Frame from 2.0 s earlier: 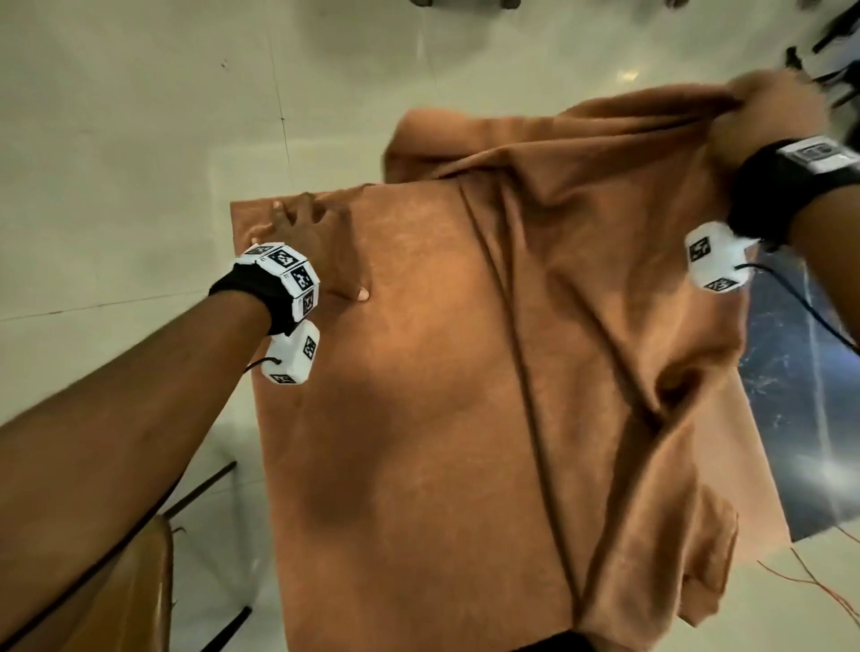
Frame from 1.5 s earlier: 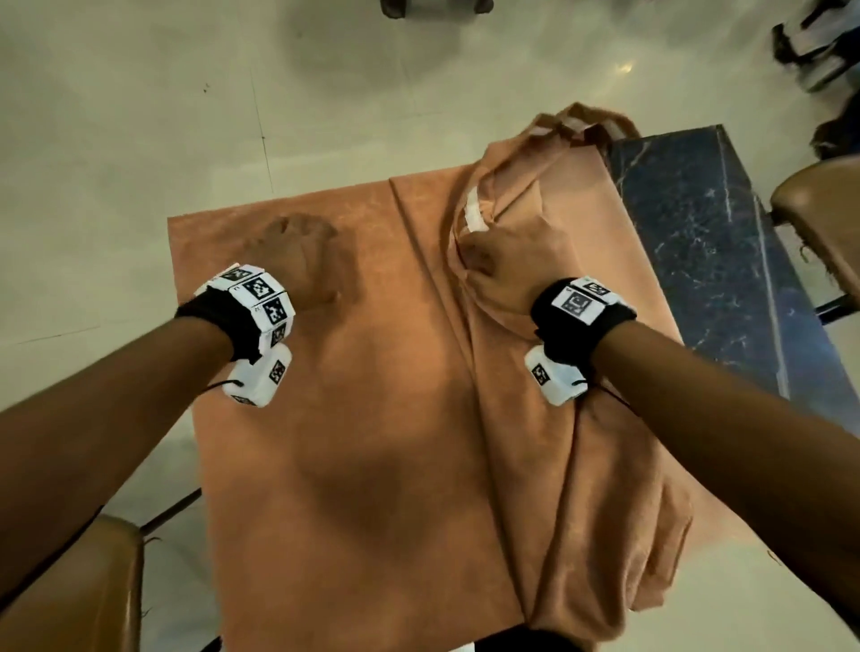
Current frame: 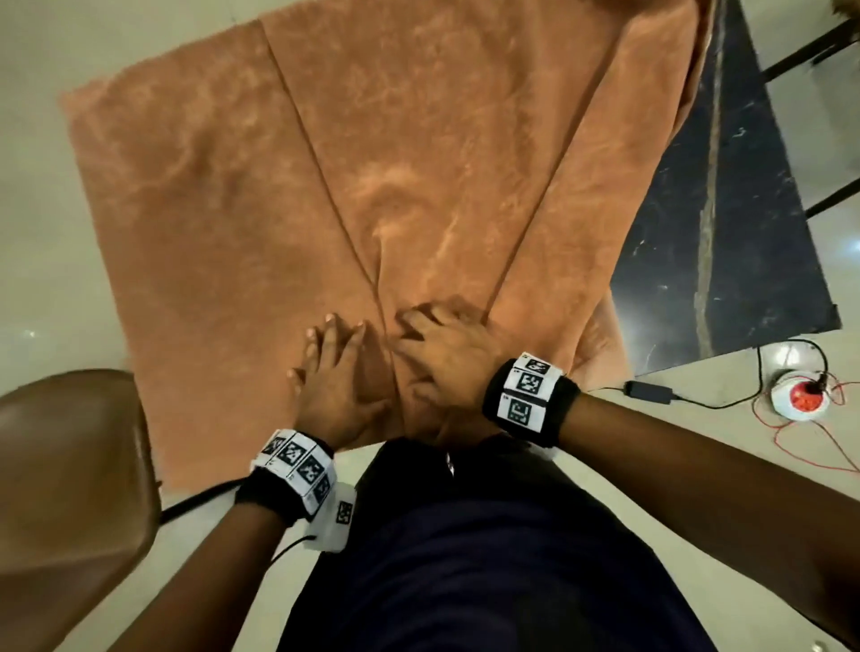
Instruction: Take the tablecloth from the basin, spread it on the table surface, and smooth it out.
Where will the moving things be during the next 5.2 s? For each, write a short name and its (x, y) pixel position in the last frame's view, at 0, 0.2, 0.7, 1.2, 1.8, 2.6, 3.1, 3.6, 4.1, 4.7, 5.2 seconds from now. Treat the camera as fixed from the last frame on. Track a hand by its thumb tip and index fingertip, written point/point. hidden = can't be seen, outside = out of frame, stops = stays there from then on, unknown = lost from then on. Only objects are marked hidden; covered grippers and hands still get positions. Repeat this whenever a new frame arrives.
orange-brown tablecloth: (376, 222) (366, 235) (347, 261) (354, 246) (428, 228) (526, 193) (494, 167) (473, 195) (468, 185) (480, 183) (479, 185)
left hand: (388, 406)/(360, 323) (406, 448)/(368, 341) (403, 456)/(365, 343) (404, 454)/(366, 340) (425, 391)/(379, 331) (546, 321)/(510, 244) (521, 236)/(485, 185) (463, 85)/(411, 25) (461, 95)/(414, 27) (462, 96)/(413, 31) (475, 47)/outside
right hand: (419, 403)/(402, 350) (406, 413)/(407, 350) (522, 363)/(521, 339) (471, 374)/(483, 369) (725, 282)/(713, 286) outside (778, 202)/(772, 200) outside outside (631, 39)/outside outside

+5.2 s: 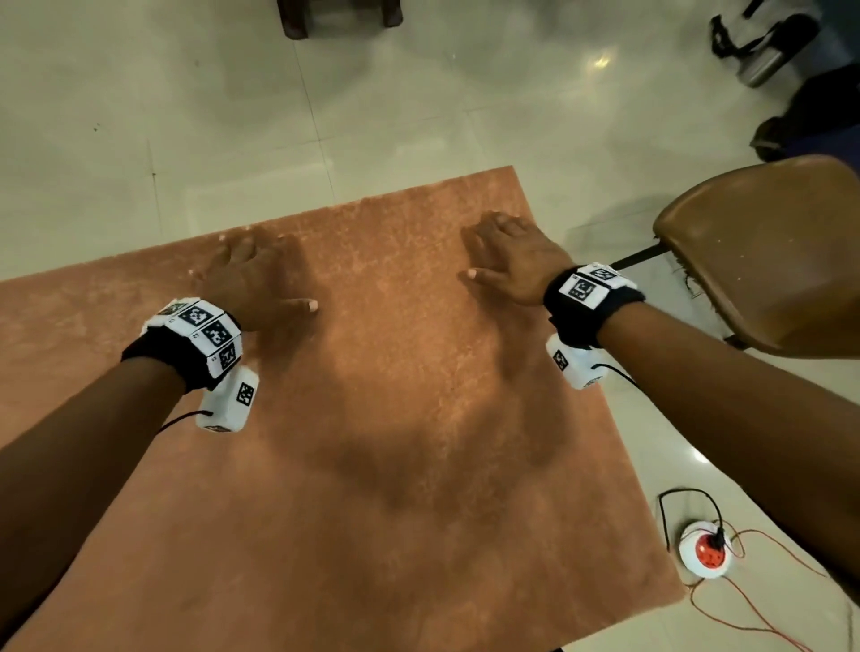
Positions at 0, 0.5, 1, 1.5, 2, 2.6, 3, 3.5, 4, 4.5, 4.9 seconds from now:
orange-brown tablecloth: (322, 437) (336, 426) (307, 438) (413, 507) (466, 539) (283, 545) (9, 645) outside outside outside (33, 570)
left hand: (320, 303)/(283, 234) (332, 246)/(299, 206) (531, 528)/(522, 450) (604, 645)/(637, 547) (606, 630)/(635, 546) outside outside outside outside outside outside
right hand: (468, 272)/(474, 222) (433, 229)/(445, 182) (554, 488)/(555, 423) (655, 587)/(652, 556) (663, 594)/(670, 543) outside/(322, 576) outside outside outside outside outside

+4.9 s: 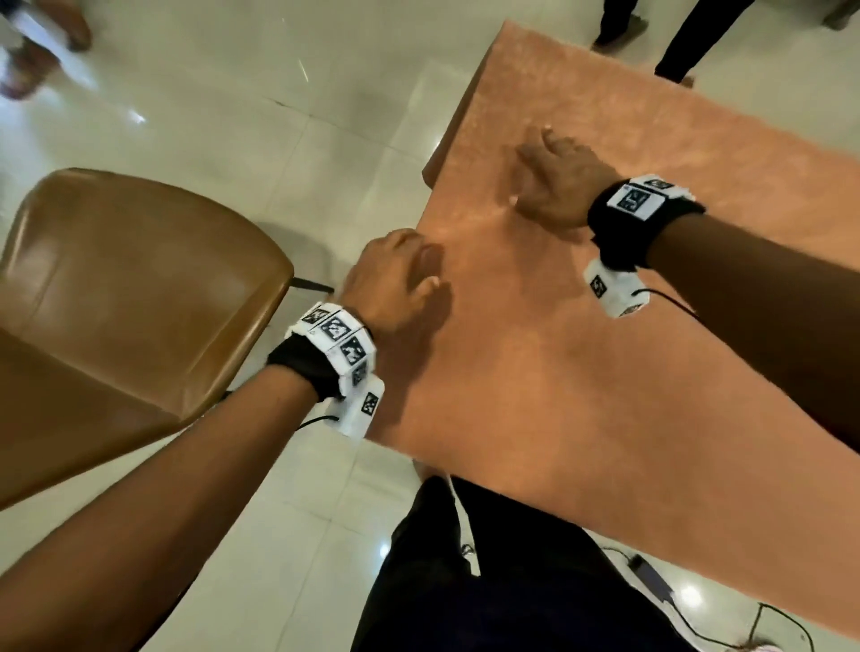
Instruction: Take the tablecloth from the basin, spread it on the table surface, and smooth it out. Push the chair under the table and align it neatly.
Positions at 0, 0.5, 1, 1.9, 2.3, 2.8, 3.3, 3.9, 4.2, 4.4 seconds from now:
orange-brown tablecloth: (658, 309) (652, 290) (622, 295) (627, 281) (655, 328) (721, 375) (746, 399) (579, 264) stops
left hand: (434, 280)/(427, 241) (522, 210)/(503, 129) (497, 181)/(473, 111) (334, 422)/(333, 422) (334, 411)/(343, 362) (390, 457)/(419, 416) (373, 449)/(387, 421) (11, 576)/outside outside outside
right hand: (507, 203)/(522, 145) (499, 120)/(514, 67) (476, 91)/(488, 38) (426, 302)/(439, 243) (422, 321)/(446, 268) (473, 487)/(490, 431) (504, 485)/(503, 444) (348, 532)/(344, 507) (216, 509)/(230, 494) (152, 452)/(190, 456)

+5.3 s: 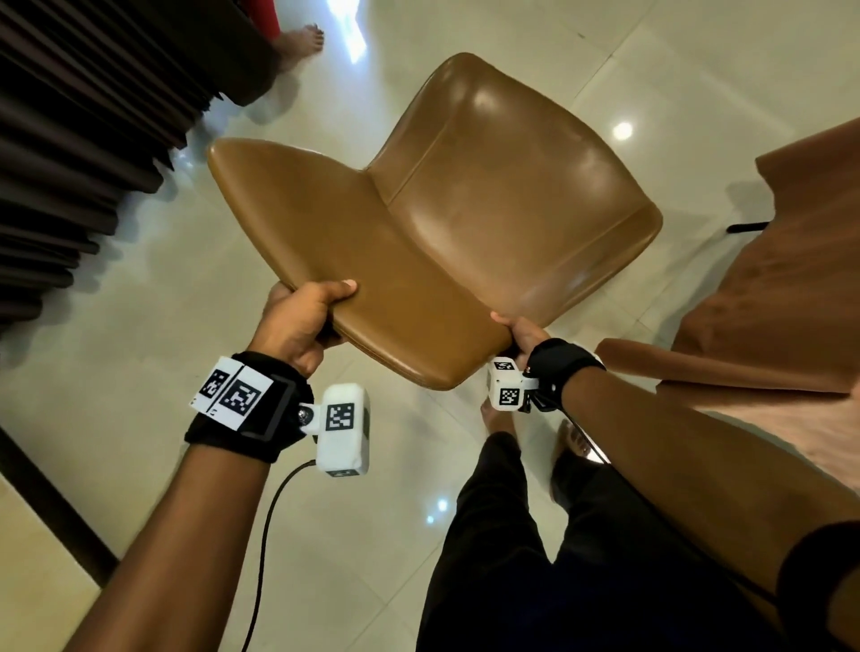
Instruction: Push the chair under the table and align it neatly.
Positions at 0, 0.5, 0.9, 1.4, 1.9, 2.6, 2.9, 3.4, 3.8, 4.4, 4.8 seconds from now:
brown leather chair: (430, 235) (402, 300) (397, 426) (453, 547) (583, 623) (781, 640) (772, 620) outside (737, 621) (754, 638) (768, 632)
left hand: (351, 285)/(332, 270) (313, 379)/(295, 347) outside outside outside outside outside outside outside outside outside
right hand: (485, 316)/(483, 327) (488, 403)/(481, 410) (534, 559)/(537, 587) outside outside outside outside outside outside outside outside

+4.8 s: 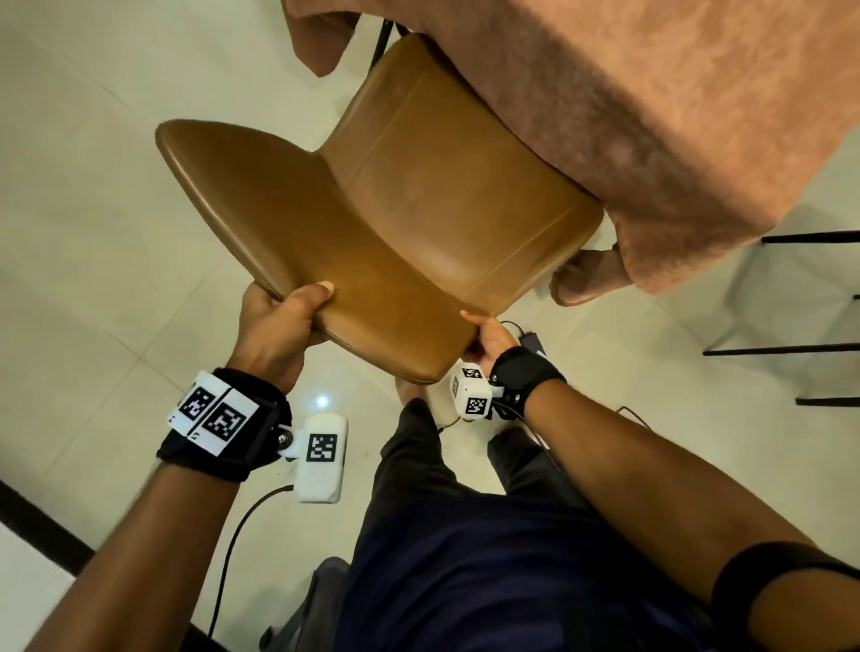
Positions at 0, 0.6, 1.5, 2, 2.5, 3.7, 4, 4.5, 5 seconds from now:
brown leather chair: (383, 222) (387, 193) (402, 167) (398, 159) (465, 172) hidden hidden hidden hidden
left hand: (325, 281)/(306, 266) (326, 243)/(303, 232) (355, 214)/(330, 209) (350, 195)/(323, 195) (448, 247)/(448, 255) outside outside outside outside
right hand: (459, 317)/(458, 316) (462, 287)/(460, 281) (485, 262)/(485, 260) (475, 250)/(476, 255) (528, 284)/(525, 288) outside outside outside outside

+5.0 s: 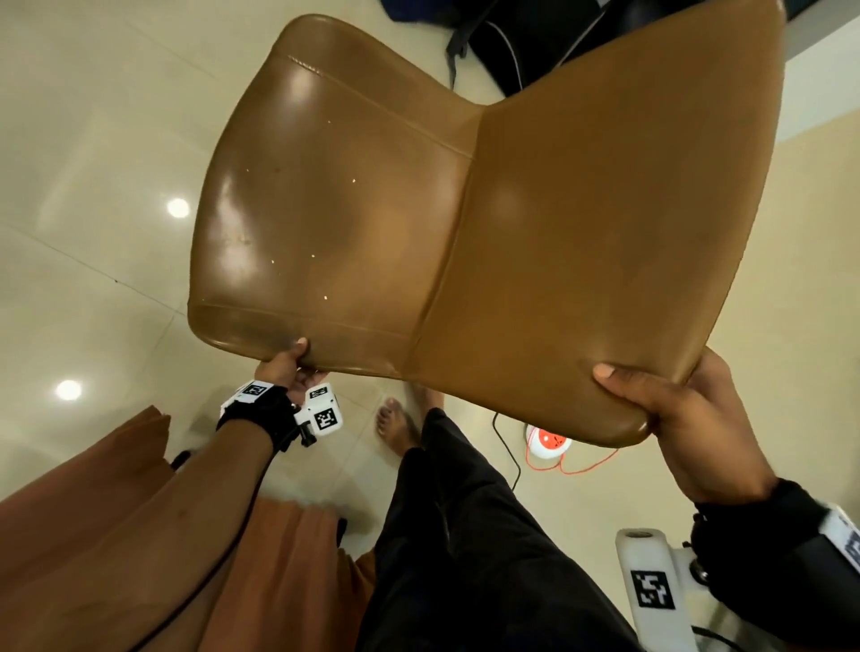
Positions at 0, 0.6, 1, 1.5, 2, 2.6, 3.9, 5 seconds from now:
brown leather chair with white specks: (464, 229) (403, 172) (98, 96) outside outside outside outside outside
left hand: (311, 343)/(306, 350) (264, 328)/(259, 329) (115, 346)/(124, 349) outside outside outside outside outside
right hand: (604, 372)/(606, 331) (635, 190)/(618, 143) outside outside unknown

